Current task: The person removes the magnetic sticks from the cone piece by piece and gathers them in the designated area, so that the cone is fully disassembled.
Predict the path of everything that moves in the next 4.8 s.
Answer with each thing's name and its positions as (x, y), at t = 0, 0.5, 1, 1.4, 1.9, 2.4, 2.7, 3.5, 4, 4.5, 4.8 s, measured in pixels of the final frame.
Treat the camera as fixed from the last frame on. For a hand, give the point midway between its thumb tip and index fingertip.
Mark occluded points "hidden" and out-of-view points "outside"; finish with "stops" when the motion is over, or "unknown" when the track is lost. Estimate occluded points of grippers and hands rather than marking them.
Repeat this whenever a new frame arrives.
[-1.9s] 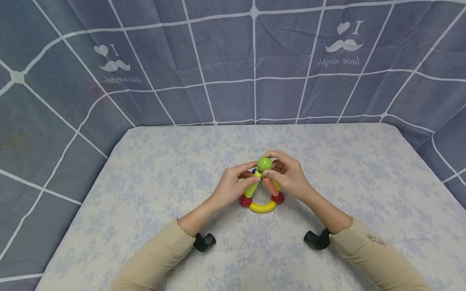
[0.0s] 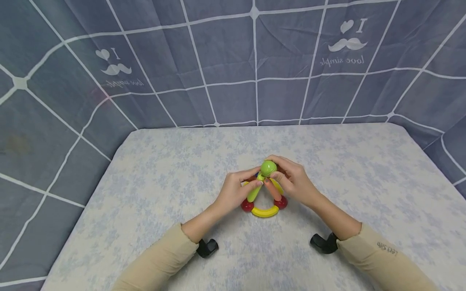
green magnetic ball: (269, 168) (270, 166) (275, 160) (284, 157) (302, 151) (320, 142) (323, 141) (313, 143) (306, 141) stops
right hand: (264, 171) (266, 168) (272, 162) (281, 157) (299, 149) (317, 139) (321, 139) (312, 140) (303, 139) stops

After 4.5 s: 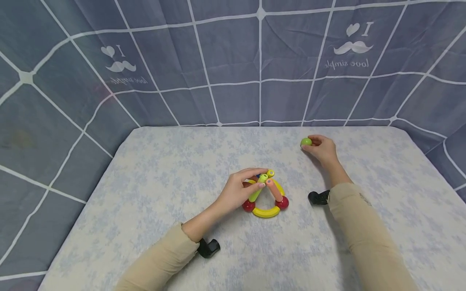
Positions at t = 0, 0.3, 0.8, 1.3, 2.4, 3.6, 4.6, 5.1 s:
salmon-orange magnetic stick: (275, 190) (275, 190) (275, 190) (275, 190) (274, 190) (278, 190) (286, 180) (303, 161)
left hand: (265, 178) (264, 179) (260, 180) (250, 190) (252, 193) stops

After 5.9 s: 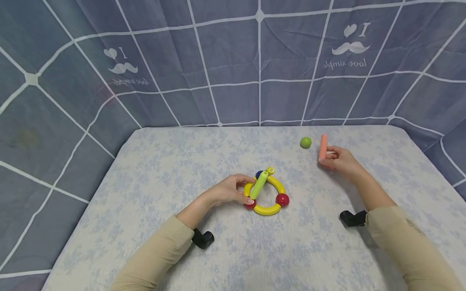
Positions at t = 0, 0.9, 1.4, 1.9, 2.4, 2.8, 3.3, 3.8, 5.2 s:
salmon-orange magnetic stick: (323, 148) (321, 140) (318, 138) (316, 139) (313, 141) stops
straight yellow magnetic stick: (270, 171) (270, 171) (270, 171) (270, 171) (270, 171) (270, 171) (270, 171) (269, 173) (261, 158)
right hand: (320, 154) (319, 147) (317, 147) (316, 147) (319, 145) (318, 144) (277, 166) (261, 177) (257, 165)

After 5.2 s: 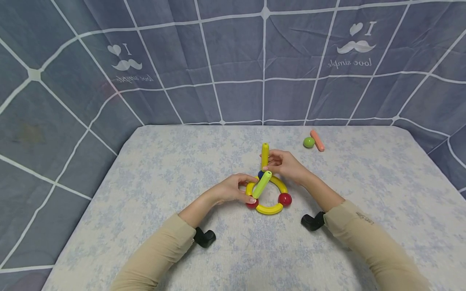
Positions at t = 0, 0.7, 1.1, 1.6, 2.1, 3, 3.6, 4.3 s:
straight yellow magnetic stick: (265, 156) (264, 154) (264, 154) (265, 154) (270, 147) (287, 139) (309, 133) (324, 132)
right hand: (260, 163) (262, 159) (261, 159) (262, 157) (266, 153) (283, 145) (305, 138) (321, 136)

